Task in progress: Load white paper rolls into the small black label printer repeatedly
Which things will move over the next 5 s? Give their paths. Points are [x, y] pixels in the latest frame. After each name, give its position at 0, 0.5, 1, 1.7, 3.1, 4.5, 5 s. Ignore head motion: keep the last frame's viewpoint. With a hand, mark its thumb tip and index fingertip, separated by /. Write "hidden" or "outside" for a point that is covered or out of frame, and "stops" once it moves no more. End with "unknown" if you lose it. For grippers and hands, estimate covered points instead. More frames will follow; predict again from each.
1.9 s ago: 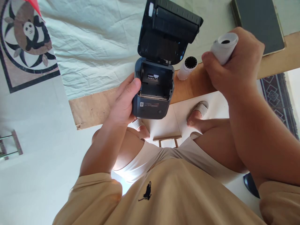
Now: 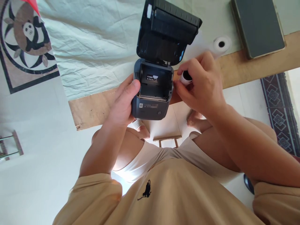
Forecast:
small black label printer: [153, 87] [154, 87] [152, 87] [149, 92] [152, 87] [148, 85] [153, 85]
thin white paper roll with wide black core: [186, 78] [185, 79] [172, 77] [152, 86] hidden hidden [151, 90]
left hand: [133, 75]/[152, 77] [135, 75]/[151, 79] [137, 74]/[154, 78] [137, 77]/[149, 84] [150, 102]/[141, 63] [119, 67]/[140, 77] [128, 72]/[150, 75]
right hand: [179, 83]/[178, 74] [184, 87]/[177, 74] [169, 89]/[171, 70] [160, 86]/[159, 87] [177, 80]/[179, 71] [157, 101]/[160, 59] [170, 89]/[177, 61]

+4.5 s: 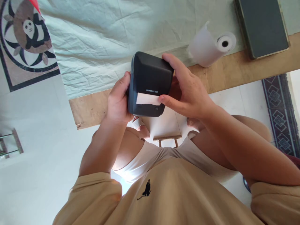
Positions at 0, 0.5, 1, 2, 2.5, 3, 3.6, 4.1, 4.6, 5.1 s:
small black label printer: [150, 84] [155, 84] [155, 86] stops
thick white paper roll with narrow core: [219, 47] [219, 47] [219, 47] [219, 47] [219, 47] [219, 47] [214, 56] [198, 69] [201, 67] [202, 67]
thin white paper roll with wide black core: hidden [154, 89] [158, 87] hidden hidden [246, 34] stops
left hand: [121, 66]/[142, 76] [131, 71]/[152, 75] [140, 78]/[154, 79] [139, 77]/[153, 81] [142, 79]/[152, 81] stops
right hand: [159, 101]/[163, 59] [172, 89]/[180, 61] [173, 79]/[178, 83] unknown

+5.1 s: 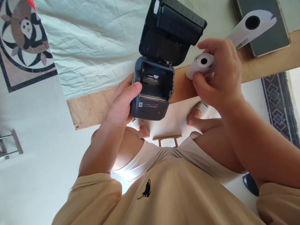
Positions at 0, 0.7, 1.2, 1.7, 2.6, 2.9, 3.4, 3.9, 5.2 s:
thick white paper roll with narrow core: [200, 65] [178, 73] [154, 74] [156, 77] [150, 87] [153, 89] hidden hidden hidden
left hand: [139, 78]/[149, 82] [137, 77]/[149, 82] [138, 78]/[149, 82] [140, 79]/[150, 82] [148, 97]/[138, 59] [149, 101]/[141, 59] [146, 98]/[141, 62] [140, 79]/[149, 73] [125, 67]/[147, 72]
right hand: [200, 77]/[195, 51] [176, 88]/[181, 65] [161, 80]/[160, 76] [161, 83]/[161, 77] [154, 107]/[153, 101] [183, 75]/[196, 32] [166, 89]/[168, 61] [159, 94]/[162, 65] [159, 95]/[162, 63]

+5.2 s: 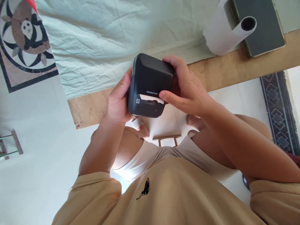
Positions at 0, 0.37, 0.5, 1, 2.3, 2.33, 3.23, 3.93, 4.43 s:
small black label printer: [150, 85] [150, 87] [150, 88] [152, 86] [154, 90] [154, 90] [151, 84] stops
thick white paper roll with narrow core: hidden hidden hidden hidden [158, 90] [158, 90] [206, 57] [196, 61] [195, 60]
left hand: [125, 67]/[147, 72] [125, 68]/[139, 83] [122, 69]/[140, 85] [128, 68]/[150, 77] [144, 83]/[156, 84] [144, 83]/[156, 84] [126, 70]/[147, 77] [132, 72]/[148, 76] [129, 70]/[148, 76]
right hand: [158, 95]/[161, 63] [156, 99]/[159, 65] [156, 103]/[159, 66] [159, 104]/[165, 64] [163, 97]/[157, 84] [162, 98]/[157, 86] [186, 68]/[200, 66] [185, 75]/[193, 47] [252, 48]/[265, 2]

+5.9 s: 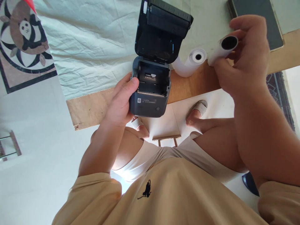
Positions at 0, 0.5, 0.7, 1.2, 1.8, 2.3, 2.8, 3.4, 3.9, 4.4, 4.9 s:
thin white paper roll with wide black core: [223, 49] [223, 49] [256, 25] [160, 70] [148, 77] [153, 80] [149, 84] [150, 87] hidden hidden hidden
left hand: [128, 70]/[148, 77] [130, 72]/[149, 75] [134, 74]/[148, 76] [132, 76]/[147, 76] [137, 77]/[148, 84] [138, 77]/[150, 83] [135, 77]/[145, 88] [148, 99]/[135, 60] [149, 102]/[128, 56] [142, 87]/[143, 79] [143, 86]/[145, 76]
right hand: [219, 67]/[224, 30] [217, 63]/[221, 40] [229, 49]/[248, 14] [160, 82]/[155, 59] [164, 80]/[155, 75] [162, 82]/[157, 74] [166, 83]/[156, 82] [173, 81]/[167, 64] [180, 77]/[185, 86] [154, 92]/[181, 103] [154, 91]/[178, 99]

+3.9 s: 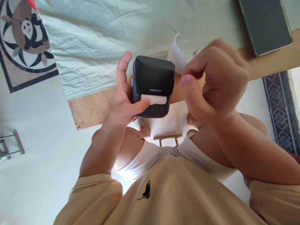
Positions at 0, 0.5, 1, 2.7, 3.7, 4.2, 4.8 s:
small black label printer: [153, 86] [150, 85] [150, 83] [150, 80] [154, 88] [153, 85] [155, 84]
thin white paper roll with wide black core: hidden hidden hidden hidden [159, 87] [255, 15] [233, 46]
left hand: [152, 102]/[131, 55] [145, 86]/[146, 78] [146, 86]/[147, 76] unknown
right hand: [185, 77]/[190, 86] [157, 91]/[184, 103] [157, 91]/[181, 99] [160, 89]/[179, 100] [162, 92]/[163, 82] [244, 27]/[225, 5] [213, 56]/[225, 50]

